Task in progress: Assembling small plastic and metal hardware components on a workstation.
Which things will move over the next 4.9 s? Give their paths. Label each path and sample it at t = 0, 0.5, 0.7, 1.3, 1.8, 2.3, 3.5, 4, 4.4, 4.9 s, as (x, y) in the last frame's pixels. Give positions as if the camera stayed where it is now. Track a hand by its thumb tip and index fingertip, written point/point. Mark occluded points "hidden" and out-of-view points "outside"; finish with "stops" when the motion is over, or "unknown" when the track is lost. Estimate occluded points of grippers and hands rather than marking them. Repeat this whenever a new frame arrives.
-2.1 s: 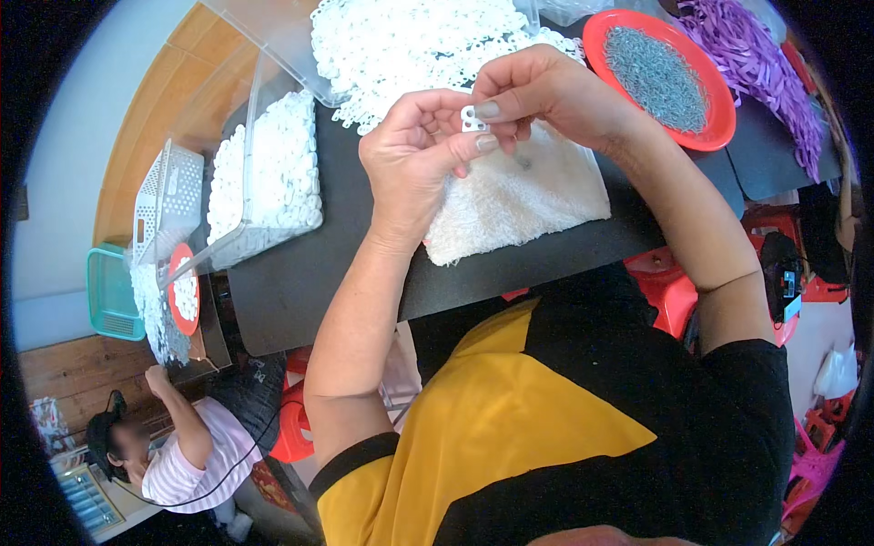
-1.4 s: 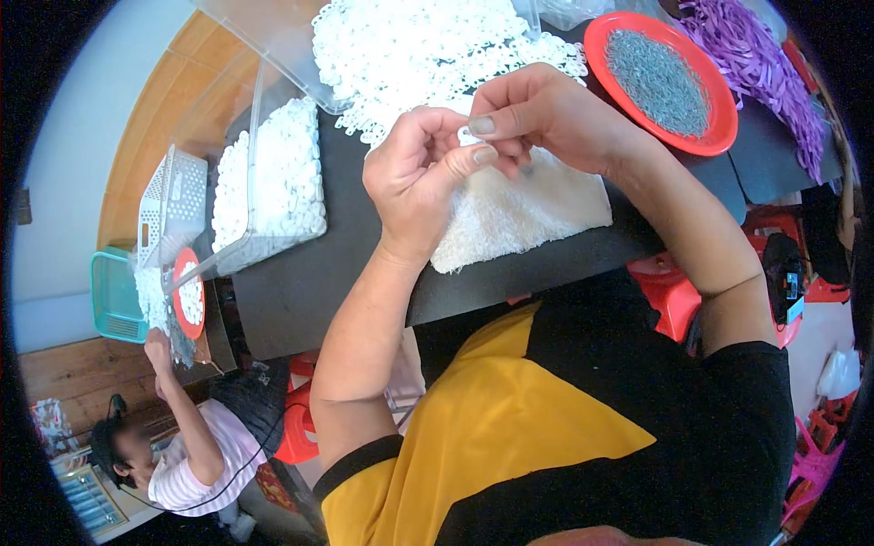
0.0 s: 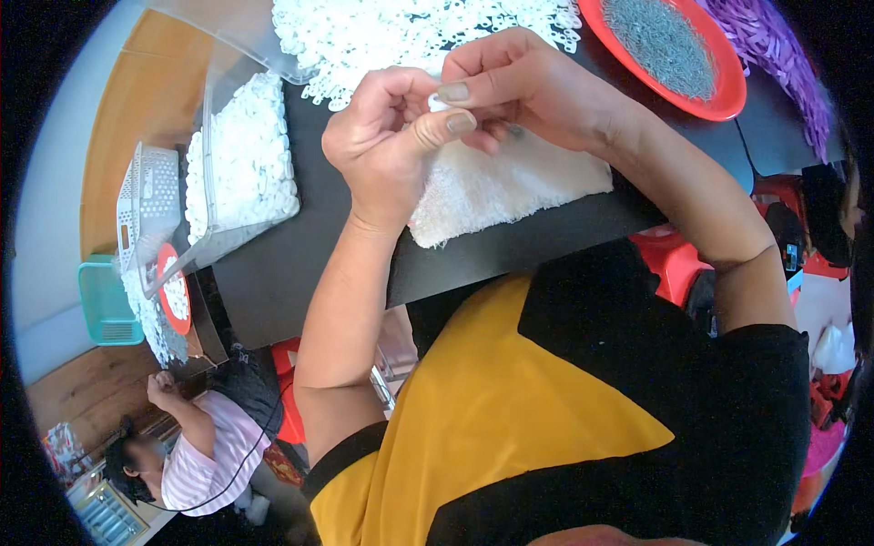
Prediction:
white plastic buckle piece: (438, 102) (442, 86) (443, 84) (144, 157) hidden hidden hidden hidden hidden hidden
left hand: (463, 114)/(435, 93) (463, 104)/(434, 74) (463, 101)/(432, 76) (145, 158)/(136, 155) (451, 130)/(444, 114) (449, 88)/(449, 104) (424, 53)/(408, 38) (439, 54)/(430, 44) (410, 54)/(414, 48) (436, 51)/(418, 40)
right hand: (447, 97)/(468, 122) (453, 76)/(465, 94) (456, 72)/(459, 89) (474, 14)/(486, 36) (440, 34)/(456, 48) (458, 84)/(444, 76) (465, 82)/(470, 76) (470, 63)/(474, 66) (481, 71)/(485, 70) (478, 72)/(482, 69)

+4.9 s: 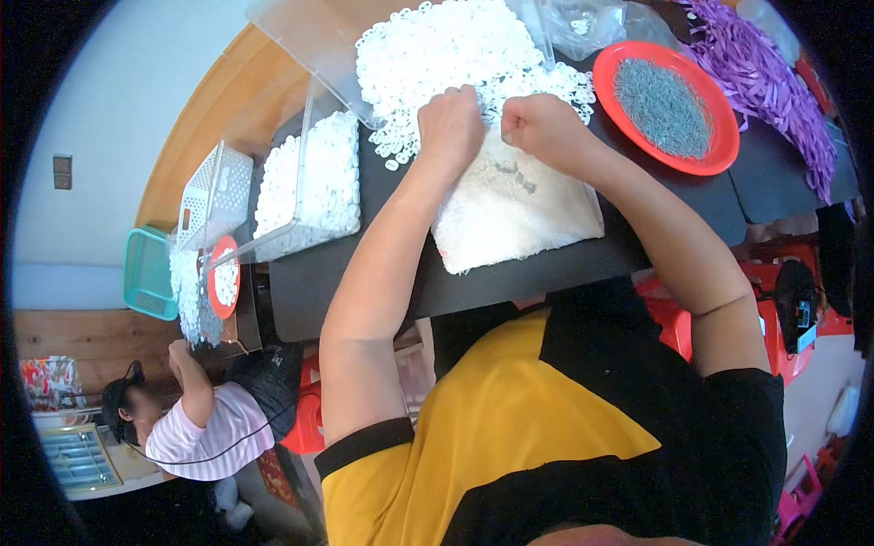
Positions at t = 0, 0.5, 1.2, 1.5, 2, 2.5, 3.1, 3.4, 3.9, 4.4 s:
white plastic buckle piece: hidden (472, 140) (475, 131) (483, 127) (485, 126) (492, 116) (488, 128) (480, 130) stops
left hand: (481, 116)/(469, 105) (464, 144)/(461, 139) (465, 131)/(476, 142) (471, 135)/(466, 137) (490, 152)/(477, 142) (492, 140)/(482, 139) (489, 139)/(486, 140) (471, 130)/(474, 130) stops
right hand: (510, 137)/(514, 134) (507, 124)/(512, 128) (486, 134)/(484, 131) (492, 127)/(492, 126) (495, 125)/(496, 125) (501, 116)/(498, 114) (496, 124)/(492, 119) (489, 128)/(487, 121) (487, 129)/(483, 127) (490, 134)/(486, 134)

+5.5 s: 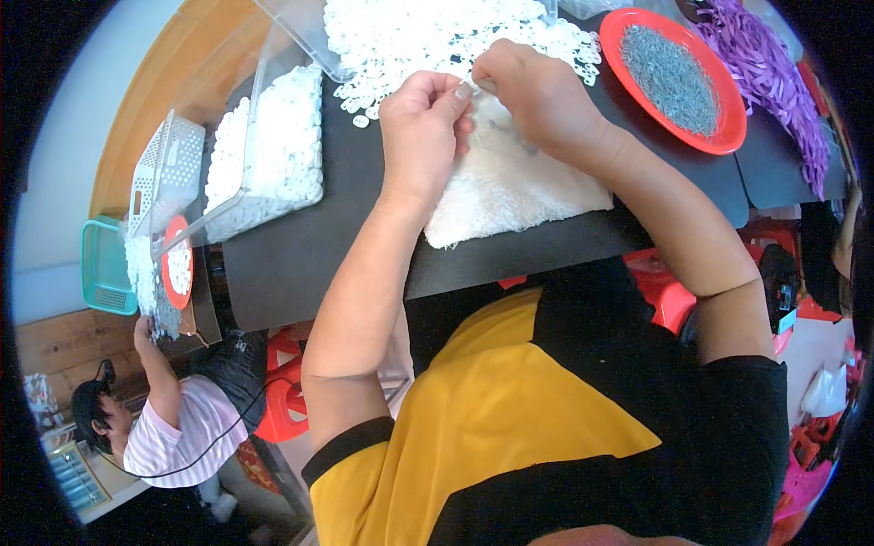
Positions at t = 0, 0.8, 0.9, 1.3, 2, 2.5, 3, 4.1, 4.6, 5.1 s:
white plastic buckle piece: (470, 86) (470, 87) (469, 89) (470, 94) (471, 100) (435, 81) (417, 75) (443, 77) stops
left hand: (465, 90)/(468, 94) (464, 89)/(469, 99) (463, 90)/(469, 99) (470, 98)/(471, 103) (471, 101)/(471, 111) (425, 79)/(429, 81) (410, 76)/(415, 77) (435, 77)/(440, 79) stops
right hand: (488, 84)/(489, 73) (497, 84)/(479, 74) (498, 89)/(479, 78) (504, 103)/(490, 89) (485, 104)/(482, 98) (483, 96)/(475, 94) (480, 73)/(475, 65) (506, 74)/(495, 71) (500, 99)/(499, 94) (499, 105)/(501, 94)

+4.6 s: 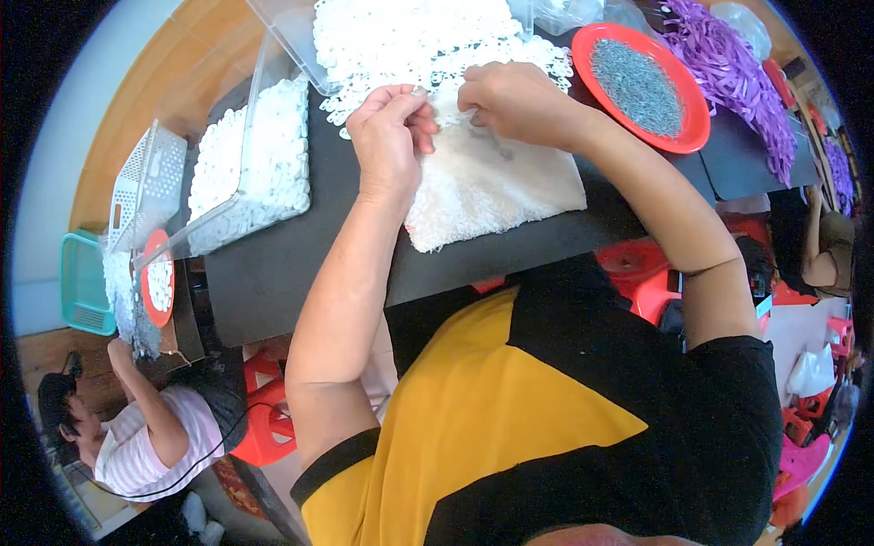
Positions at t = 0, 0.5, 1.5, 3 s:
white plastic buckle piece: (425, 93) (424, 92) hidden (455, 106)
white plastic ring piece: hidden hidden (446, 84) (454, 104)
right hand: (478, 112)/(477, 108) (477, 118)/(479, 107) (457, 85)/(453, 83) (461, 94)/(470, 114)

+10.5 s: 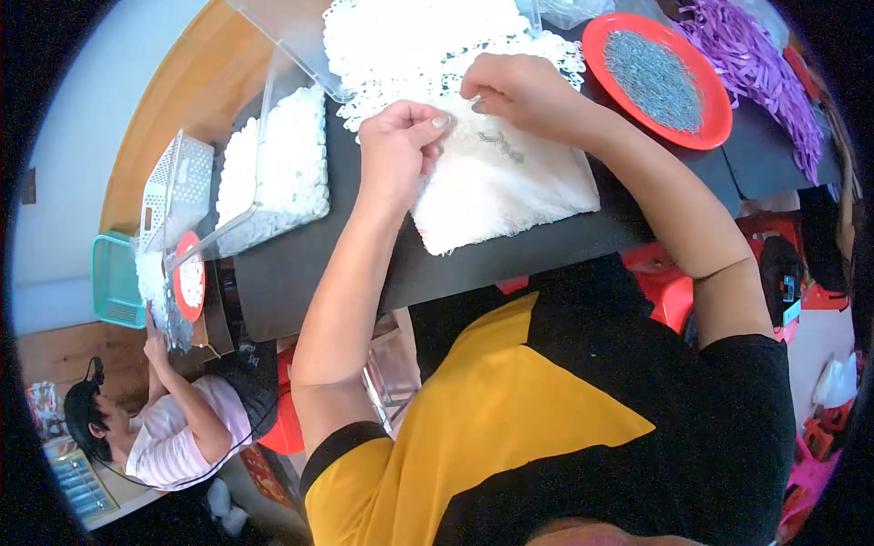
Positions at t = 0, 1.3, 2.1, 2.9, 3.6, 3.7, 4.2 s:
white plastic buckle piece: (448, 120) (457, 103) (457, 107) (449, 111) (452, 104) (451, 105) (457, 101)
left hand: (444, 119)/(444, 122) (447, 106)/(453, 107) (456, 111)/(459, 112) (445, 112)/(447, 114) (445, 106)/(448, 113) (446, 107)/(447, 114) (449, 104)/(453, 108)
right hand: (483, 100)/(476, 91) (470, 96)/(475, 94) (470, 102)/(478, 116) (515, 69)/(516, 63) (482, 79)/(479, 73) (483, 82)/(479, 75) (472, 79)/(474, 87)

